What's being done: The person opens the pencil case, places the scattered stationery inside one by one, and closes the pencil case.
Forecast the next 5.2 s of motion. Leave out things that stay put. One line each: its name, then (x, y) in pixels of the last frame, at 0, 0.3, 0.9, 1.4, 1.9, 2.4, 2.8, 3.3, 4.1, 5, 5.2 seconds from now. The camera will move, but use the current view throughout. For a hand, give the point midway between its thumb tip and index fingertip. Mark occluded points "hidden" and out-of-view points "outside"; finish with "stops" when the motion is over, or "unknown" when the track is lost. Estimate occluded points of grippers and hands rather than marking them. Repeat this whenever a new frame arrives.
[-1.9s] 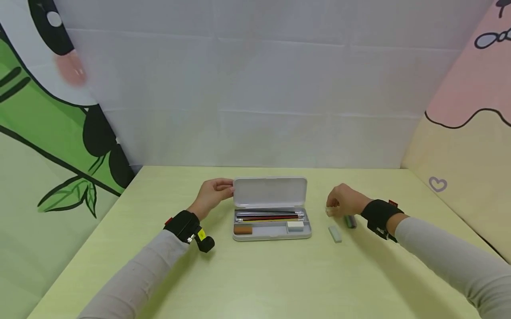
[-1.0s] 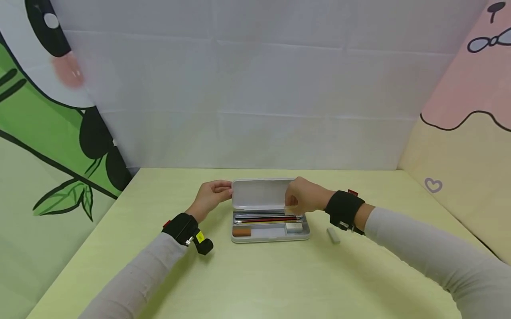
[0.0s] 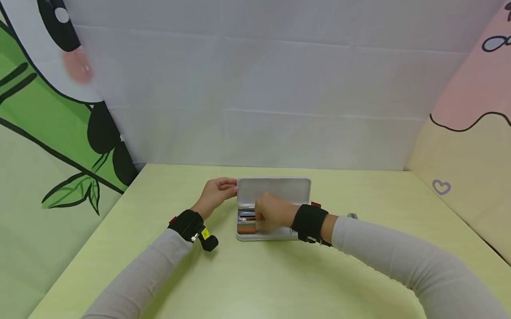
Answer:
green and purple eraser: (352, 216) (352, 216) (352, 216) (352, 216) (352, 216) (356, 223) (342, 210) (304, 208) (278, 225) (280, 230) (280, 229)
right hand: (252, 223) (253, 226) (256, 226) (294, 218) (340, 220) (346, 221) (330, 210) (296, 208) (268, 221) (269, 227) (269, 227)

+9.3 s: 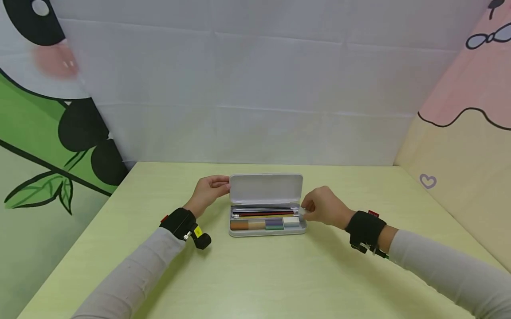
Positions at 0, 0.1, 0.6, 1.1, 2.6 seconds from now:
thin white eraser: (303, 212) (297, 214) (293, 210) (291, 211) hidden
right hand: (296, 213) (292, 216) (289, 214) (289, 213) (264, 216)

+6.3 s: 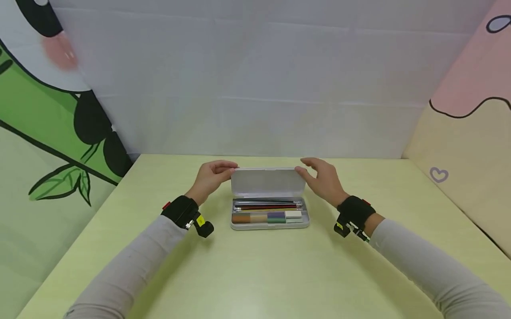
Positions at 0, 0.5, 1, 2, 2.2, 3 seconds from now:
white plastic pencil case: (270, 198) (270, 196) (268, 199) (266, 205) (265, 207) (266, 218)
left hand: (230, 169) (229, 167) (228, 170) (227, 172) (227, 176) (236, 222)
right hand: (290, 166) (257, 199) (258, 203) (286, 177) (289, 181) (287, 224)

